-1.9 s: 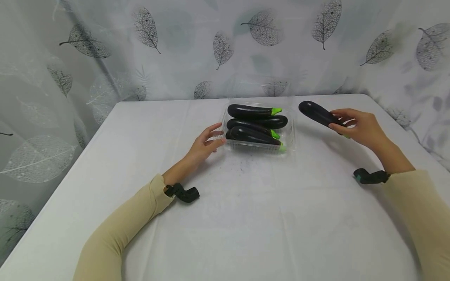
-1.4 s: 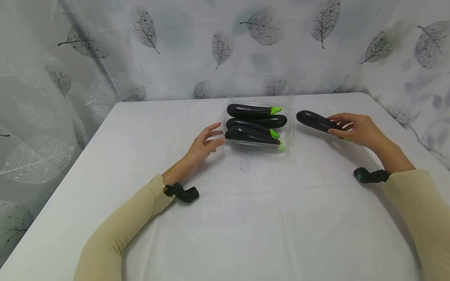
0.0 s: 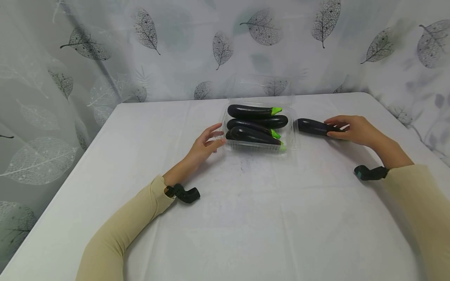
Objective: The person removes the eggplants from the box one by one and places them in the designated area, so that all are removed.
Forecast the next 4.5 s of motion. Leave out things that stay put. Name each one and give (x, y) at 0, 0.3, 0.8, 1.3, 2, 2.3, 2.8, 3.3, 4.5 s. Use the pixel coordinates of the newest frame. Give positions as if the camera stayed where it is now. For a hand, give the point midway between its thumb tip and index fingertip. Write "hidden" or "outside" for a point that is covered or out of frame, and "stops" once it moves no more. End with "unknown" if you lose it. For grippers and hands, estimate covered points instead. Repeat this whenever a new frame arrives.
right hand: (329, 128) (327, 128) (326, 129) (325, 127) (318, 126) (312, 126) (298, 131) (284, 134) (264, 137)

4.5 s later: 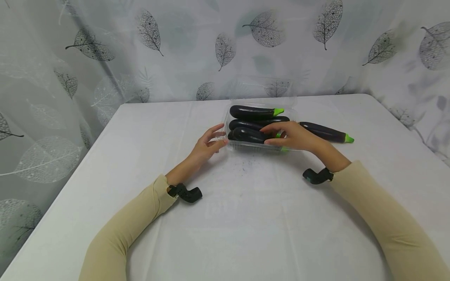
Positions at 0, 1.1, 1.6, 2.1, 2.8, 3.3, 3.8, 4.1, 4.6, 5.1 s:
dark purple eggplant with green stem: (255, 137) (255, 132) (256, 130) (257, 128) (266, 118) (278, 112) (291, 110) (297, 110) (310, 108) (319, 110)
right hand: (266, 138) (267, 136) (268, 134) (270, 131) (281, 125) (293, 120) (307, 118) (312, 117) (324, 114) (330, 114)

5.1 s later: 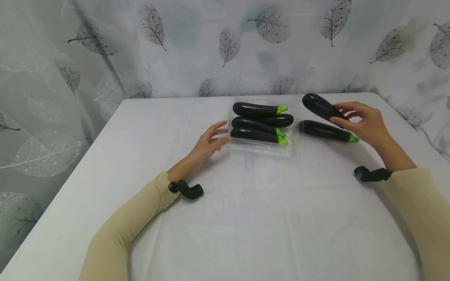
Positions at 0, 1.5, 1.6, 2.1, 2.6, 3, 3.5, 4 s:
dark purple eggplant with green stem: (325, 108) (326, 121) (327, 121) (327, 122) (320, 121) stops
right hand: (336, 113) (331, 120) (330, 120) (331, 122) (332, 121) (332, 120) (333, 119) (328, 120)

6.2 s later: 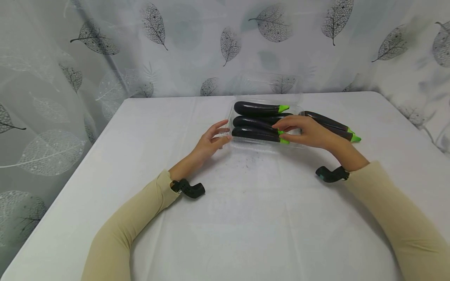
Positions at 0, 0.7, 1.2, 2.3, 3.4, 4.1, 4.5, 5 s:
dark purple eggplant with green stem: (259, 134) (259, 134) (258, 134) (258, 128) (268, 113) (279, 108) (291, 109) (302, 114)
right hand: (280, 134) (270, 135) (270, 137) (272, 133) (285, 120) (297, 115) (307, 117) (319, 122)

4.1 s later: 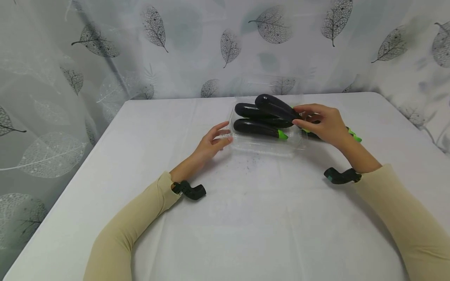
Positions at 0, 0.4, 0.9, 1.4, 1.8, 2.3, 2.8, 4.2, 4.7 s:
dark purple eggplant with green stem: (279, 108) (291, 110) (303, 115) (315, 120) (323, 126) (329, 130) (335, 134) (333, 144) (333, 144)
right hand: (297, 116) (308, 118) (319, 123) (333, 128) (341, 132) (349, 136) (355, 139) (348, 146) (348, 146)

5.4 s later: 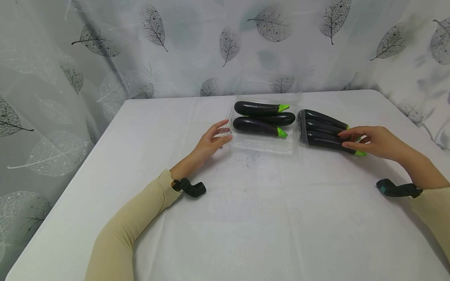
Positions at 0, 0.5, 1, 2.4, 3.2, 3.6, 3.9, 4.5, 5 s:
right hand: (346, 142) (347, 141) (346, 139) (323, 135) (298, 127) (284, 129) (274, 128) (271, 129) (271, 129)

